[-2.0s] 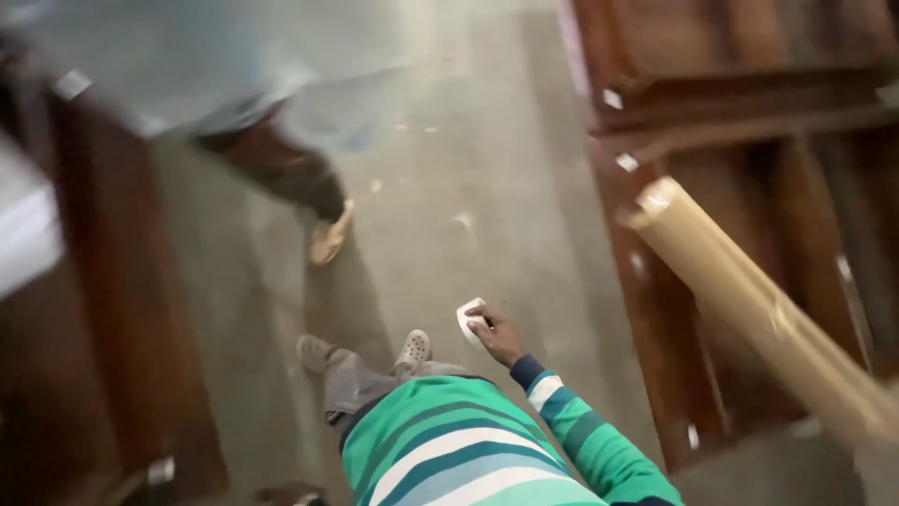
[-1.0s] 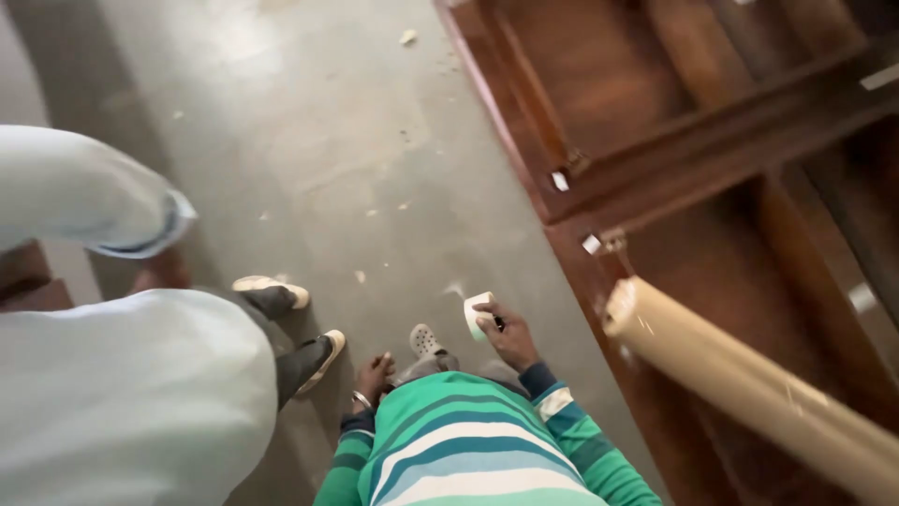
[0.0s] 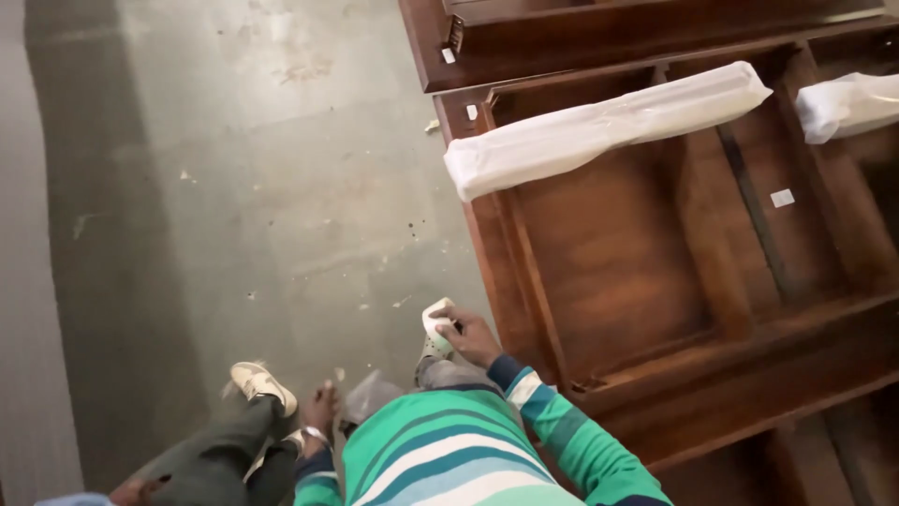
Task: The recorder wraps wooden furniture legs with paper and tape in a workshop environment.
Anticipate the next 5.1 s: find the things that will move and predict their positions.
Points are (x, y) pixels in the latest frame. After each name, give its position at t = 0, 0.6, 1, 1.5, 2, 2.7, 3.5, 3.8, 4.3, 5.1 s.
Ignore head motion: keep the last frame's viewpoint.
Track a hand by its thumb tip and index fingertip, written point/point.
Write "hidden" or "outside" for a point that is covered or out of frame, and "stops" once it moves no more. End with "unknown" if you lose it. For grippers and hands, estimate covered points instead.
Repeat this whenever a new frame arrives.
white tape roll: (438, 322) (390, 205) (335, 84) outside outside outside outside outside outside outside
left hand: (329, 380)/(339, 386) (324, 302)/(328, 311) (253, 167)/(262, 180) (254, 113)/(268, 120) (239, 39)/(238, 44) outside outside outside outside outside
right hand: (437, 331)/(433, 321) (388, 207)/(384, 202) (332, 84)/(330, 80) outside outside outside outside outside outside outside

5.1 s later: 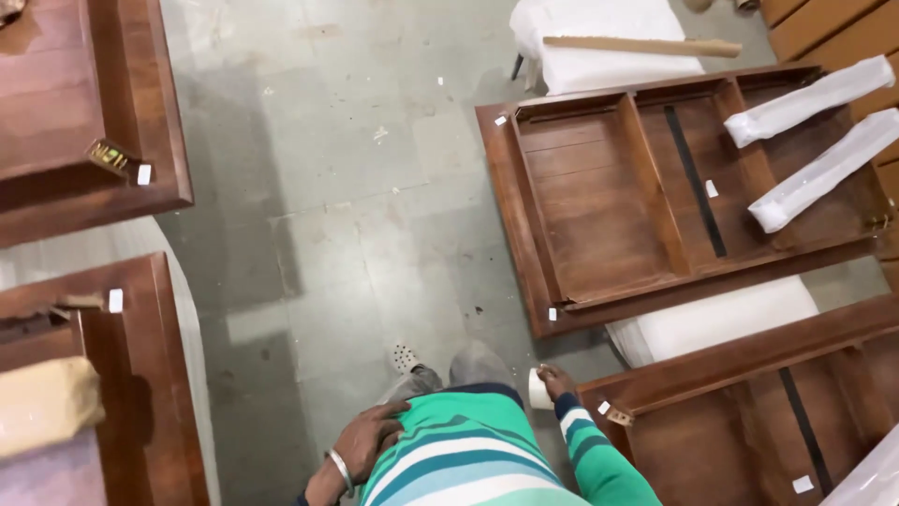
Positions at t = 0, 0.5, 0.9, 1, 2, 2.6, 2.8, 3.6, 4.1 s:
white tape roll: (541, 388) (499, 283) (484, 158) (481, 144) (467, 90) outside outside outside outside
left hand: (398, 445)/(401, 438) (373, 291)/(379, 290) (382, 163)/(389, 165) (380, 152)/(387, 157) outside outside outside outside outside
right hand: (534, 373)/(536, 367) (496, 268)/(499, 269) (482, 145)/(485, 147) (478, 133)/(481, 135) (469, 80)/(474, 88) outside outside outside outside

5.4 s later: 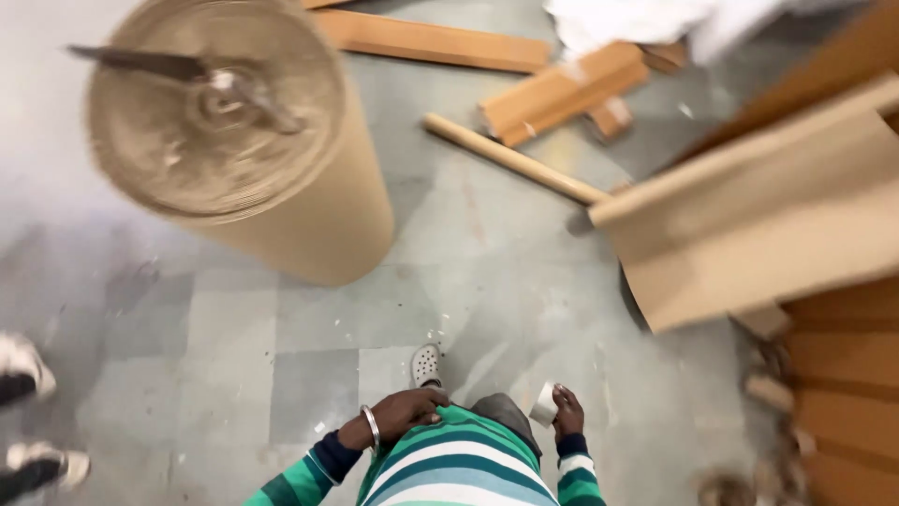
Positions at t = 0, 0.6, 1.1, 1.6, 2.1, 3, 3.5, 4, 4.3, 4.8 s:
white tape roll: (545, 403) (575, 332) (545, 323) (536, 325) (504, 322) (447, 307) (469, 284) (508, 304) (495, 298) (487, 300)
left hand: (438, 416)/(432, 422) (499, 398)/(507, 398) (526, 426)/(529, 427) (516, 432)/(519, 422) (472, 426)/(470, 406) (398, 420)/(420, 407) (434, 380)/(434, 385) (438, 405)/(441, 405) (442, 399)/(441, 399) (438, 401)/(432, 409)
right hand: (553, 389)/(554, 383) (568, 314)/(565, 311) (536, 312)/(531, 311) (524, 321)/(522, 318) (493, 316)/(491, 312) (434, 298)/(430, 294) (461, 276)/(458, 272) (489, 294)/(486, 290) (482, 287)/(481, 285) (475, 290)/(472, 285)

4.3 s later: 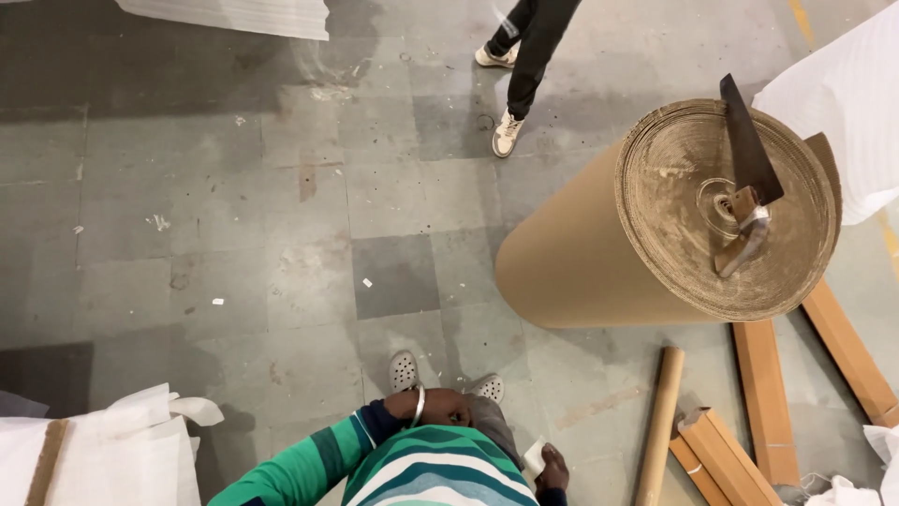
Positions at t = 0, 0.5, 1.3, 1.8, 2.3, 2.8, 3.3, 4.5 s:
white tape roll: (535, 458) (535, 450) (531, 453) (528, 479) (550, 477) (580, 446) (595, 457) (624, 424)
left hand: (462, 429)/(458, 426) (462, 425)/(450, 418) (463, 416)/(458, 416) (473, 421)/(465, 417) (519, 424)/(513, 424) (559, 419)/(548, 417) (600, 422)/(591, 423) (762, 236)/(732, 187)
right hand: (547, 443)/(545, 439) (545, 436)/(547, 431) (542, 443)/(544, 436) (542, 468)/(543, 463) (563, 466)/(563, 462) (593, 435)/(592, 430) (606, 444)/(604, 439) (640, 417)/(635, 415)

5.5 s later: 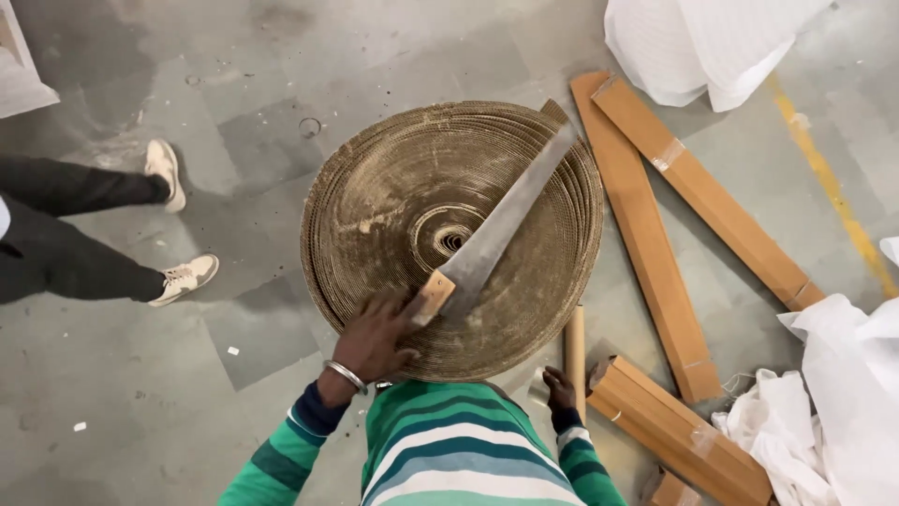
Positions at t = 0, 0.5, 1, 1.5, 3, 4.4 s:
white tape roll: (541, 387) (531, 380) (536, 368) (541, 369) (581, 291) (552, 308)
left hand: (415, 352)/(428, 305) (485, 364)/(475, 333) (495, 358)/(486, 338) (498, 356)/(489, 338) (498, 355)/(492, 343) (513, 384)/(501, 343)
right hand: (544, 372)/(545, 366) (533, 365)/(533, 359) (537, 350)/(535, 345) (541, 352)/(540, 347) (558, 320)/(553, 315) (546, 339)/(532, 334)

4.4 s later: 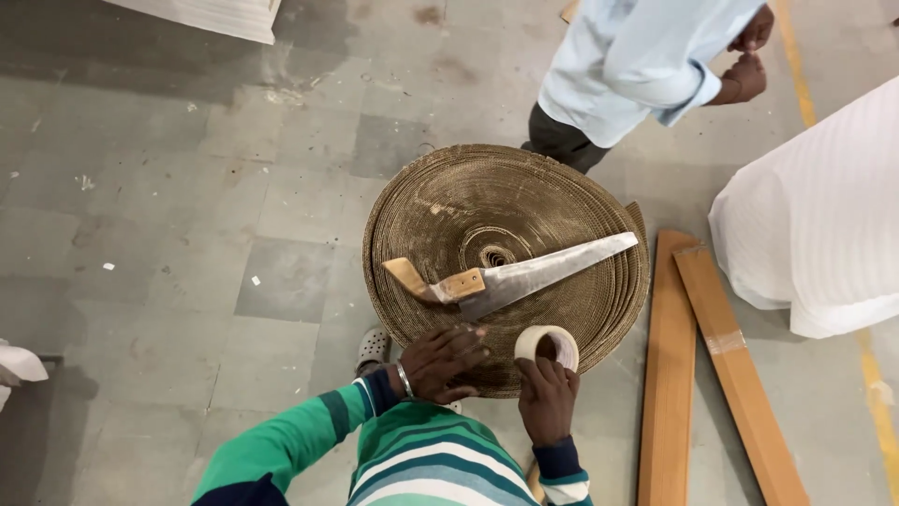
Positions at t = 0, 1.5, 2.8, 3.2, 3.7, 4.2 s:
white tape roll: (546, 351) (552, 352) (531, 356) (529, 347) stops
left hand: (476, 393)/(486, 350) (483, 386)/(481, 347) (482, 386)/(485, 344) (481, 380)/(478, 350) (479, 377)/(474, 352) (467, 374)/(465, 357)
right hand: (526, 377)/(516, 364) (527, 381)/(519, 368) (515, 390)/(505, 376) (515, 383)/(501, 366) (513, 378)/(499, 364) (510, 370)/(499, 356)

